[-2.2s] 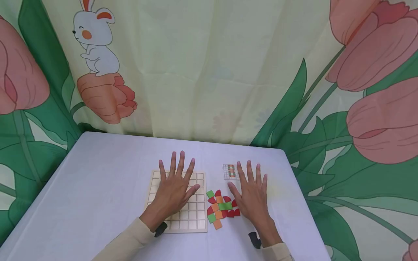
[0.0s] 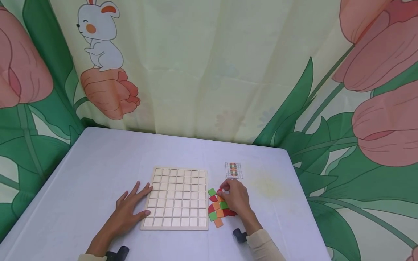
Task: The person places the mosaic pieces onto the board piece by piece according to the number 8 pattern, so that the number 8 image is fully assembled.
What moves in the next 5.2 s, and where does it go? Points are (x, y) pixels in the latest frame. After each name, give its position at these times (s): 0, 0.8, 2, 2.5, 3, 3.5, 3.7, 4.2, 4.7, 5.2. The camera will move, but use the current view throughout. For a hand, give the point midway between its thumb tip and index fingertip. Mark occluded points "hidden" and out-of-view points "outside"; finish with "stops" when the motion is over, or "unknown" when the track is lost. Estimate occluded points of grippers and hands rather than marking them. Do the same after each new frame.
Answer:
red quarter-circle tile: (219, 191) (213, 188) (177, 181) (173, 180) stops
right hand: (221, 192) (215, 187) (181, 179) (177, 178) (176, 178) (178, 180) (180, 180) (199, 179) (216, 187) (222, 196)

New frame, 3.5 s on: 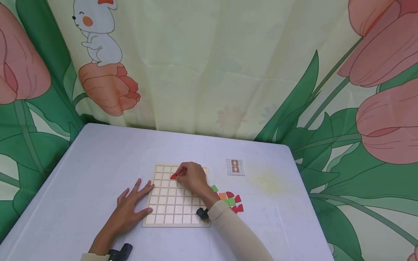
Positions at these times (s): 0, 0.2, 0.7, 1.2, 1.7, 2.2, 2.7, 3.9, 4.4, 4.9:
orange square tile: (223, 196) (223, 196) (223, 196) (223, 196) (223, 196) (223, 195) (221, 191) (189, 176) (183, 175) (181, 176)
right hand: (179, 177) (181, 178) (200, 177) (218, 184) (223, 193) (224, 196) (223, 191) (191, 175) (185, 175) (184, 176)

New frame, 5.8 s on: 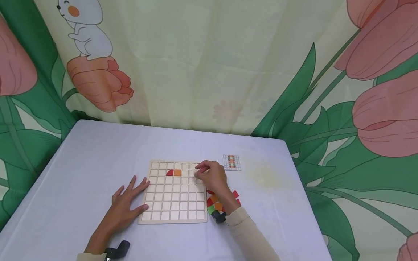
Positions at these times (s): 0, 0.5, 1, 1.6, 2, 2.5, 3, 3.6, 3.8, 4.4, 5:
red quarter-circle tile: (210, 192) (210, 192) (211, 191) (210, 190) (210, 189) (208, 186) (204, 178) (198, 173) (196, 175) (190, 173) (187, 173)
right hand: (197, 172) (213, 179) (215, 190) (214, 191) (213, 191) (211, 186) (205, 179) (203, 176) (201, 175) (193, 173) (189, 174)

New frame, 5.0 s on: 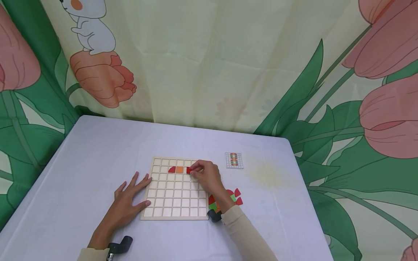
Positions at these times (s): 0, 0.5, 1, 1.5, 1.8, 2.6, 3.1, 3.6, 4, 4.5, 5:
green square tile: hidden hidden hidden hidden hidden (212, 179) (212, 179) (210, 177) (197, 176) (180, 176) (173, 177)
right hand: (191, 171) (191, 171) (191, 171) (191, 171) (196, 169) (215, 176) (214, 181) (212, 177) (201, 175) (183, 175) (177, 177)

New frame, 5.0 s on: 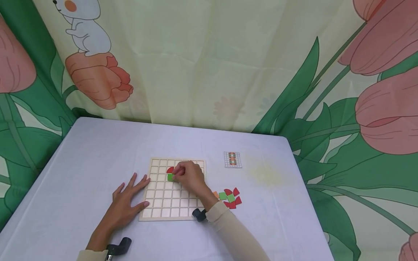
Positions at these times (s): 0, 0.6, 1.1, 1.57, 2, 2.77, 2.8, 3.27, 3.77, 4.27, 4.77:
green square tile: (231, 198) (231, 198) (231, 198) hidden hidden (229, 199) (229, 199) (228, 197) (228, 197) (216, 189) (199, 181)
right hand: (175, 177) (174, 177) (179, 178) (198, 178) (217, 182) (231, 194) (231, 194) (229, 196) (227, 196) (217, 188) (201, 180)

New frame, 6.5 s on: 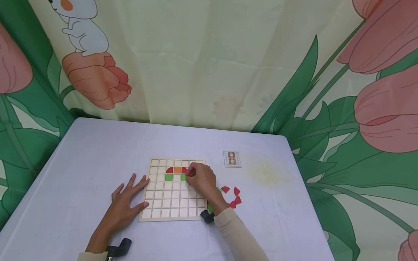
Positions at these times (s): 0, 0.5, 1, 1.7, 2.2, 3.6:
red quarter-circle tile: (225, 189) hidden hidden (225, 189) (226, 185) (200, 179)
right hand: (188, 178) (200, 180) (216, 184) (227, 190) (226, 186) (200, 178)

